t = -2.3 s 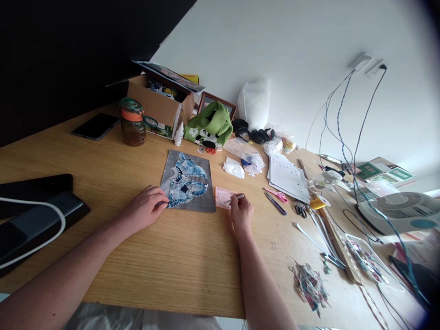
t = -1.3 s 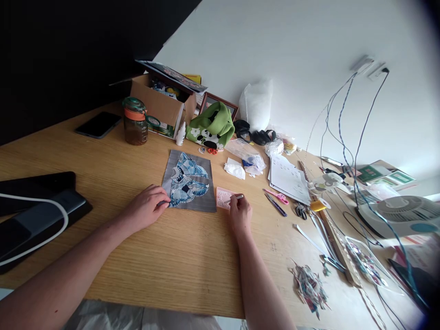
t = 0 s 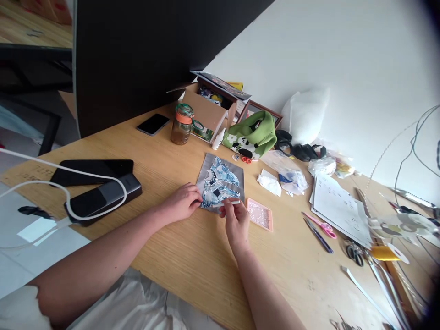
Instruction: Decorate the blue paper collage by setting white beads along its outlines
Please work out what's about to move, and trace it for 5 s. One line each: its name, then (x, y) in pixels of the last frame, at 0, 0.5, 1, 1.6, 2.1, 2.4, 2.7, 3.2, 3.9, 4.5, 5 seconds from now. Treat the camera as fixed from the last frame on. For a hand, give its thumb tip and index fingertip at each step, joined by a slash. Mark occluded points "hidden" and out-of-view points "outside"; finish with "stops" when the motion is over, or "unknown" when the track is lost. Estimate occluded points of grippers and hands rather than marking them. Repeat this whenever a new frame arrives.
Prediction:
white bead picker pencil: (228, 204) (218, 204) (216, 204) (216, 204) (236, 202) (280, 212) (274, 216) (272, 216) (270, 216) (275, 217) (249, 209)
right hand: (227, 198)/(223, 206) (218, 198)/(215, 205) (216, 199)/(213, 205) (216, 199)/(213, 205) (235, 197)/(230, 203) (281, 208)/(276, 211) (274, 212)/(268, 217) (272, 211)/(265, 218) (269, 211)/(262, 216) (275, 212)/(270, 217) (246, 202)/(243, 210)

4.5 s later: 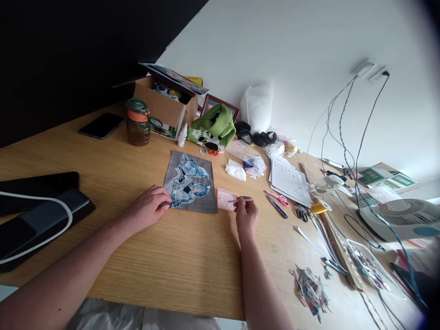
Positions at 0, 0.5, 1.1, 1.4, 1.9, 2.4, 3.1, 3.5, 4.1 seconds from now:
white bead picker pencil: (240, 201) (215, 199) (184, 202) (183, 202) (183, 202) (183, 201) (177, 192) (174, 196) (172, 198)
left hand: (166, 203)/(171, 204) (166, 205)/(172, 203) (165, 206)/(171, 204) (166, 206)/(171, 204) (166, 206)/(171, 204) (165, 207)/(171, 204) (159, 204)/(172, 202) (157, 203)/(172, 197) (157, 203)/(173, 192)
right hand: (240, 196)/(236, 202) (211, 194)/(210, 201) (182, 196)/(181, 203) (182, 197)/(180, 203) (181, 197)/(180, 203) (182, 197)/(180, 203) (173, 190)/(174, 197) (171, 193)/(171, 201) (170, 194)/(170, 201)

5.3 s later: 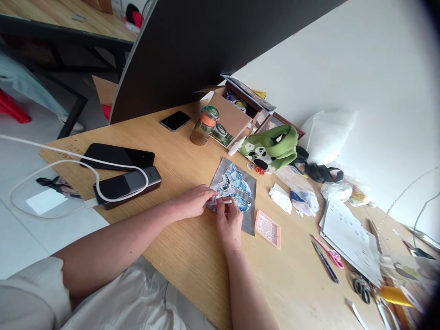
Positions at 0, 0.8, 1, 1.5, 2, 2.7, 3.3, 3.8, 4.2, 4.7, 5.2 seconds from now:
white bead picker pencil: (221, 203) (223, 202) (224, 202) (228, 202) (224, 202) (223, 201) (223, 201) (229, 202) (234, 204) (229, 204) (226, 202)
right hand: (221, 199)/(217, 204) (223, 199)/(219, 204) (225, 198)/(221, 204) (228, 197)/(223, 202) (225, 198)/(221, 204) (224, 199)/(220, 204) (223, 199)/(220, 204) (228, 198)/(223, 203) (232, 199)/(227, 204) (229, 199)/(224, 204) (226, 199)/(222, 204)

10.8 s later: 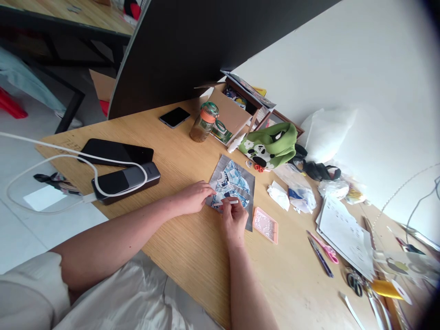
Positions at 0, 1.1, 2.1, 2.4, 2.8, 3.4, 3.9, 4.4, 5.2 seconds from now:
white bead picker pencil: (227, 203) (227, 203) (246, 204) (260, 205) (284, 230) (266, 237) (243, 204) (238, 209) (239, 213)
left hand: (204, 197)/(216, 197) (204, 197)/(216, 196) (205, 198)/(216, 197) (206, 196)/(216, 195) (206, 191)/(214, 189) (205, 190)/(217, 188) (224, 202)/(233, 199) (215, 215)/(223, 217) (215, 204)/(219, 211)
right hand: (226, 199)/(222, 204) (226, 199)/(222, 204) (246, 199)/(240, 202) (261, 200)/(252, 201) (285, 226)/(273, 221) (267, 232)/(258, 232) (239, 203)/(236, 202) (233, 212)/(234, 204) (237, 211)/(235, 209)

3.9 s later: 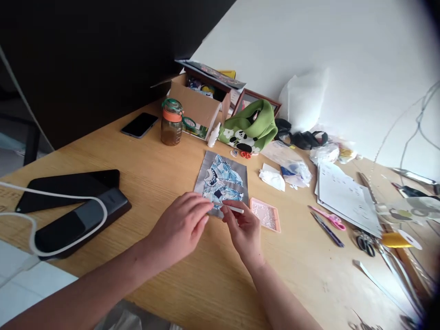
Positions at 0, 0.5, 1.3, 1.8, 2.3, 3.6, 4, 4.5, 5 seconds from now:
white bead picker pencil: (230, 207) (227, 211) (229, 216) (223, 213) (222, 213) (216, 213) (228, 215) (229, 210) (226, 208)
left hand: (205, 213)/(215, 206) (200, 229)/(211, 228) (198, 216)/(206, 221) (197, 221)/(205, 224) (196, 220)/(204, 224) (196, 220)/(204, 223) (196, 219)/(203, 222) (191, 229)/(203, 222) (192, 230)/(203, 223)
right hand: (224, 208)/(222, 206) (224, 215)/(221, 208) (227, 214)/(224, 213) (221, 216)/(216, 208) (220, 216)/(216, 208) (217, 218)/(210, 209) (228, 214)/(222, 212) (228, 211)/(224, 205) (227, 209)/(221, 204)

